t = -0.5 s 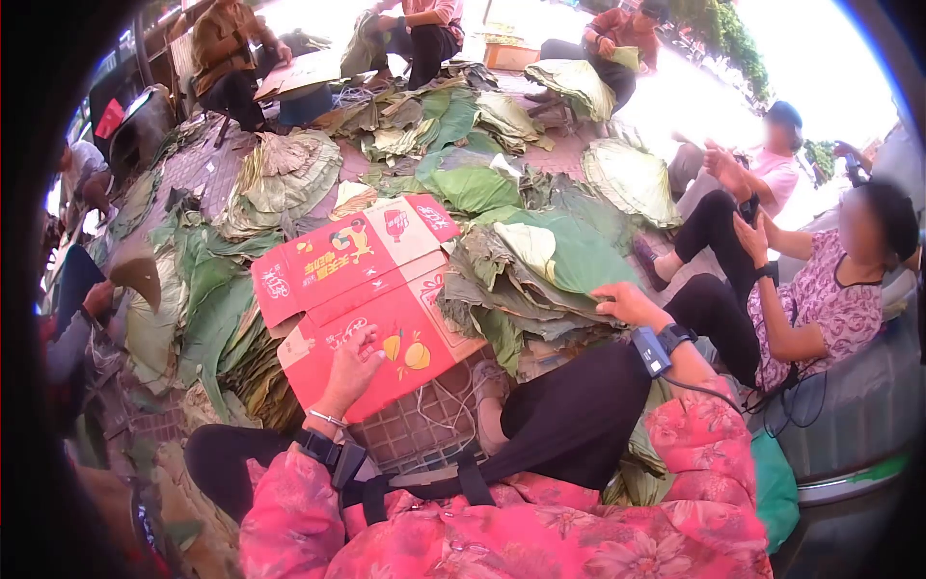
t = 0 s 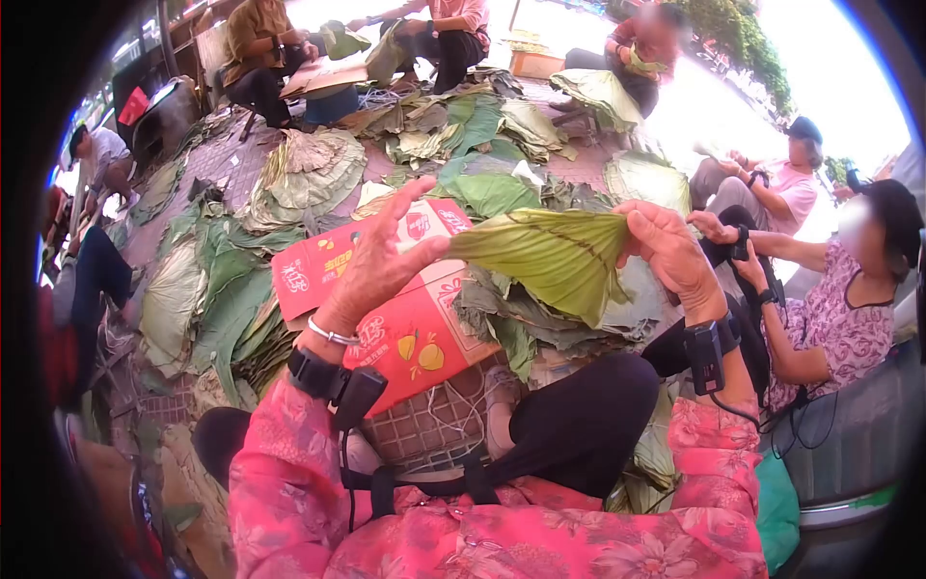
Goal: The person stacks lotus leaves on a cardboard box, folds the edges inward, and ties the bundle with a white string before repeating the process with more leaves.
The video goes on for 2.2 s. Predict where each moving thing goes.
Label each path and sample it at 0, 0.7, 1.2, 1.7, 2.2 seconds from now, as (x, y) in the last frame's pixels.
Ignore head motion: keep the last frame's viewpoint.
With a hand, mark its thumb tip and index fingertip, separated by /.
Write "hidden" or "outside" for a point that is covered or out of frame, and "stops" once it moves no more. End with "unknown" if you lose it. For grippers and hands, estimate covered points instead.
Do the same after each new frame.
large green lotus leaf: (547, 256) (372, 273) (357, 212) (355, 277) (358, 278)
left hand: (446, 247)/(435, 186) (319, 232)/(320, 223) (300, 267)/(305, 262) (324, 333)/(327, 329) (323, 335)/(325, 331)
right hand: (634, 212)/(610, 221) (434, 222)/(431, 219) (422, 246)/(423, 236) (422, 306)/(421, 292) (443, 258)/(448, 260)

